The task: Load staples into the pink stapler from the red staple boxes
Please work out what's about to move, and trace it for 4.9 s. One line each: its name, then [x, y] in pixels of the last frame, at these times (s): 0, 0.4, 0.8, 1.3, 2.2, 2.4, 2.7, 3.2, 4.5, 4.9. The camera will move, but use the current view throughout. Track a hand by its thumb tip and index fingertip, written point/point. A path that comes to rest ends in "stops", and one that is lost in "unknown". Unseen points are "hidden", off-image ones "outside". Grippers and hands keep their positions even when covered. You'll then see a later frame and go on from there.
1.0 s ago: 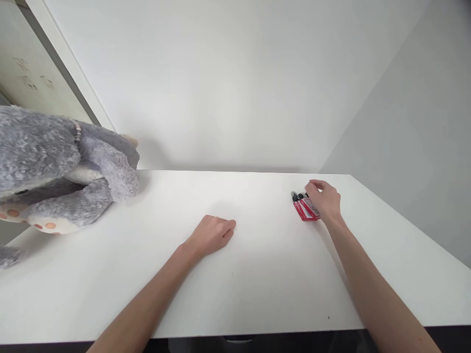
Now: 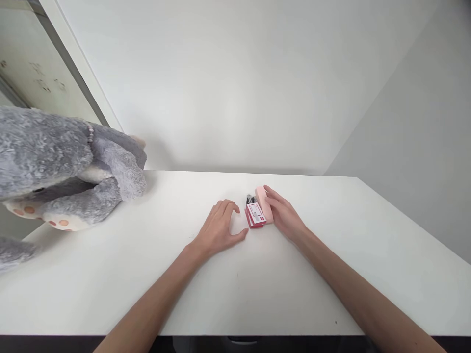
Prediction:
pink stapler: [264, 204] [254, 208] stops
red staple box: [255, 213] [243, 215] [237, 209] [209, 200] [216, 205] [216, 204] [216, 204] [219, 204] [193, 209] [193, 209]
red staple box: [254, 219] [244, 223] [241, 217] [216, 206] [204, 203] [204, 205] [200, 200] hidden [171, 213] [171, 213]
red staple box: [252, 224] [244, 228] [242, 222] [219, 209] hidden hidden hidden [185, 208] [176, 228] [176, 228]
black metal binder clips: [250, 198] [241, 201] [243, 201] [243, 201] [243, 201] [243, 201] [243, 201] [243, 201] [233, 198] [194, 195]
left hand: [244, 229]/[240, 217] [249, 235]/[241, 205] [243, 227]/[232, 199] [222, 207]/[203, 189] [208, 204]/[203, 200] [208, 202]/[202, 197] [195, 205]/[194, 194] [222, 209]/[218, 197] [238, 219]/[239, 196] [216, 206]/[201, 189]
right hand: [267, 197]/[264, 185] [267, 199]/[260, 188] [267, 198]/[262, 194] [265, 202]/[260, 195] [264, 203]/[260, 197] [263, 203]/[260, 197] [264, 203]/[260, 198] [264, 204]/[260, 198] [257, 205]/[255, 197] [252, 212]/[255, 196]

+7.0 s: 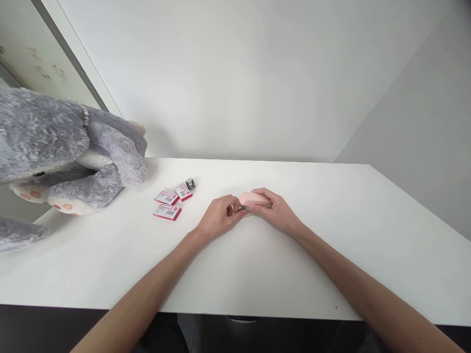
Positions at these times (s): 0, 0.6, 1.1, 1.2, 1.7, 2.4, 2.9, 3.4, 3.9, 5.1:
pink stapler: [252, 201] [252, 202] [254, 202] [254, 202] [255, 202] [254, 205] [253, 207] [251, 206] [253, 204] [245, 209]
silver staple strip: hidden hidden hidden hidden hidden hidden [242, 204] [217, 193] stops
left hand: [248, 211]/[235, 216] [248, 214]/[243, 217] [253, 217]/[248, 209] [252, 215]/[249, 208] [244, 214]/[252, 212] [243, 216]/[248, 216] [240, 205]/[241, 205] [217, 190]/[214, 189] [221, 189]/[218, 188] [221, 188]/[218, 188]
right hand: [249, 207]/[249, 198] [251, 204]/[248, 197] [256, 199]/[250, 194] [257, 199]/[250, 194] [256, 201]/[250, 196] [254, 207]/[247, 199] [255, 204]/[249, 197] [254, 202]/[250, 195] [255, 198]/[252, 192] [263, 191]/[260, 187]

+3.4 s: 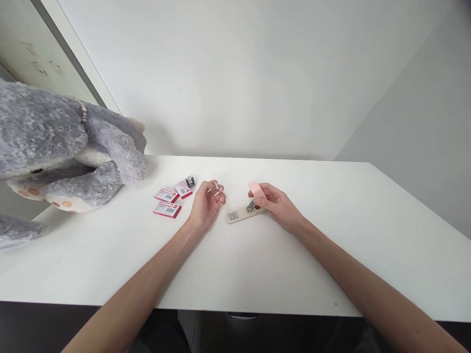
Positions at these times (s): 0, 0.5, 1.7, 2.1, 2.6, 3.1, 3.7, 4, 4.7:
pink stapler: [252, 203] [253, 201] [246, 206] [246, 206] [246, 206] [246, 204] [242, 192] [210, 180] [205, 176]
silver staple strip: [217, 190] [219, 190] [218, 188] [235, 193] [246, 199] [261, 186] [270, 184] [266, 185] [261, 186]
left hand: [217, 187]/[214, 186] [221, 186]/[218, 185] [221, 186]/[218, 185] [234, 188]/[228, 185] [247, 196]/[238, 190] [235, 198]/[234, 190] [240, 204]/[236, 196] [213, 193]/[214, 185] [204, 193]/[194, 180]
right hand: [254, 199]/[250, 192] [255, 195]/[253, 189] [264, 189]/[260, 184] [255, 201]/[255, 182] [248, 207]/[243, 196] [262, 191]/[260, 185] [271, 180]/[269, 182] [267, 184]/[266, 185] [263, 186]/[262, 188]

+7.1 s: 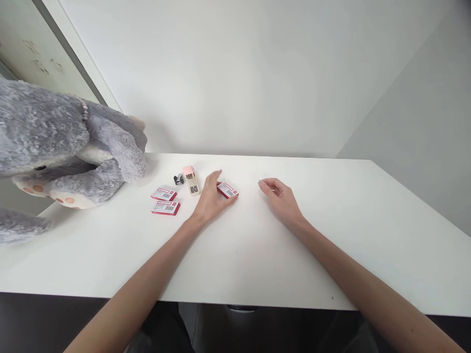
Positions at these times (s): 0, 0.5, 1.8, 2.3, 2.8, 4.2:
red staple box: [227, 189] [235, 198] [229, 183] [242, 191] [239, 191] [242, 189]
left hand: [235, 196]/[222, 171] [242, 209]/[240, 187] [227, 176]/[235, 180] [244, 196]/[240, 180] [244, 199]/[242, 185] [246, 200]/[243, 188]
right hand: [261, 182]/[259, 186] [259, 184]/[257, 187] [257, 186]/[255, 188] [253, 192]/[251, 190] [254, 191]/[254, 187] [265, 181]/[260, 179]

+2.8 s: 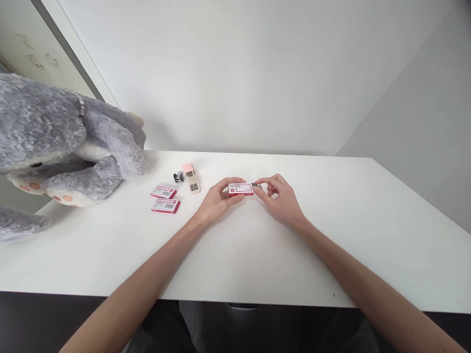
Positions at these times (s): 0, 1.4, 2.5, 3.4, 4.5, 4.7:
red staple box: [240, 188] [244, 186] [248, 193] [230, 207] [150, 218] [150, 218]
left hand: [245, 196]/[243, 183] [247, 197]/[244, 185] [251, 203]/[252, 185] [231, 216]/[231, 202] [197, 223]/[194, 235] [226, 207]/[217, 219]
right hand: [255, 188]/[254, 185] [266, 178]/[261, 177] [261, 184]/[255, 183] [264, 178]/[261, 182] [259, 183]/[256, 193] [257, 186]/[266, 199]

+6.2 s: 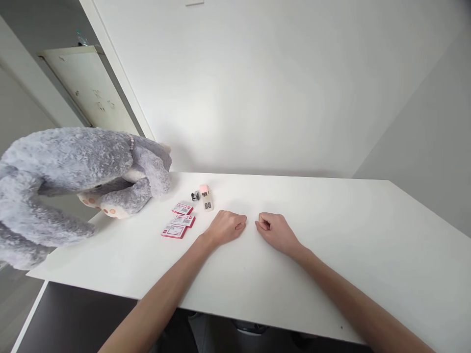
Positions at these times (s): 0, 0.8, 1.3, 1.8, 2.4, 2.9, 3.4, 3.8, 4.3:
left hand: [237, 224]/[234, 227] [234, 222]/[232, 224] [238, 225]/[235, 228] [238, 227]/[235, 232] [234, 219]/[232, 225] [238, 214]/[240, 211] [236, 214]/[239, 210] [227, 208]/[225, 204] [229, 209]/[223, 202]

